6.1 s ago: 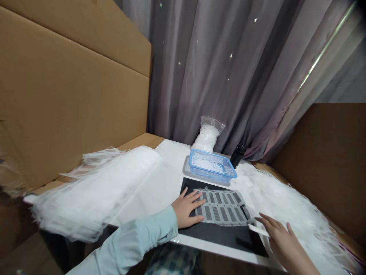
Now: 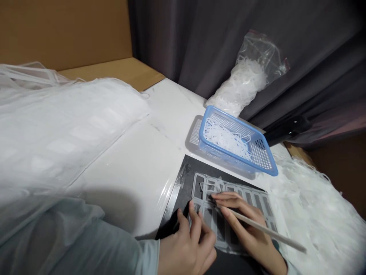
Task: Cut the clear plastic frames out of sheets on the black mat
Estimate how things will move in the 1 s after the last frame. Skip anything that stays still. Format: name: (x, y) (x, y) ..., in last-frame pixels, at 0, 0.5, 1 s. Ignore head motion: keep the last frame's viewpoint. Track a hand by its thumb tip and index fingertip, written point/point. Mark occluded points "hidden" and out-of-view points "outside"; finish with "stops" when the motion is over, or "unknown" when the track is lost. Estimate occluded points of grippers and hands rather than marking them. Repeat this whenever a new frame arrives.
long flat metal blade: (260, 227) (257, 234) (264, 240)
small clear plastic frame: hidden (209, 196) (216, 185)
right hand: (224, 212)/(217, 206) (219, 214)/(212, 207) (233, 202)/(226, 193)

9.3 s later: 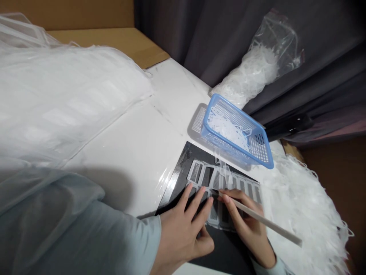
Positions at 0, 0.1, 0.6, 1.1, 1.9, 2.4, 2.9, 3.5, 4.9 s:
long flat metal blade: (257, 217) (259, 218) (249, 233) (279, 216) (263, 230) (263, 237) (249, 251) (290, 215) (283, 207)
small clear plastic frame: (216, 180) (216, 180) (217, 181) (233, 179) hidden hidden hidden hidden hidden
small clear plastic frame: hidden hidden hidden (213, 209) (213, 209) (213, 209) (218, 208) (240, 179) hidden
small clear plastic frame: hidden hidden hidden hidden hidden hidden hidden (225, 181) (241, 177)
right hand: (225, 200)/(220, 195) (225, 199)/(220, 194) (222, 202)/(215, 195) (248, 187)/(246, 179) (226, 220)/(224, 224) (225, 224)/(221, 228) (227, 218)/(220, 218) (251, 191)/(249, 192) (258, 186)/(256, 185)

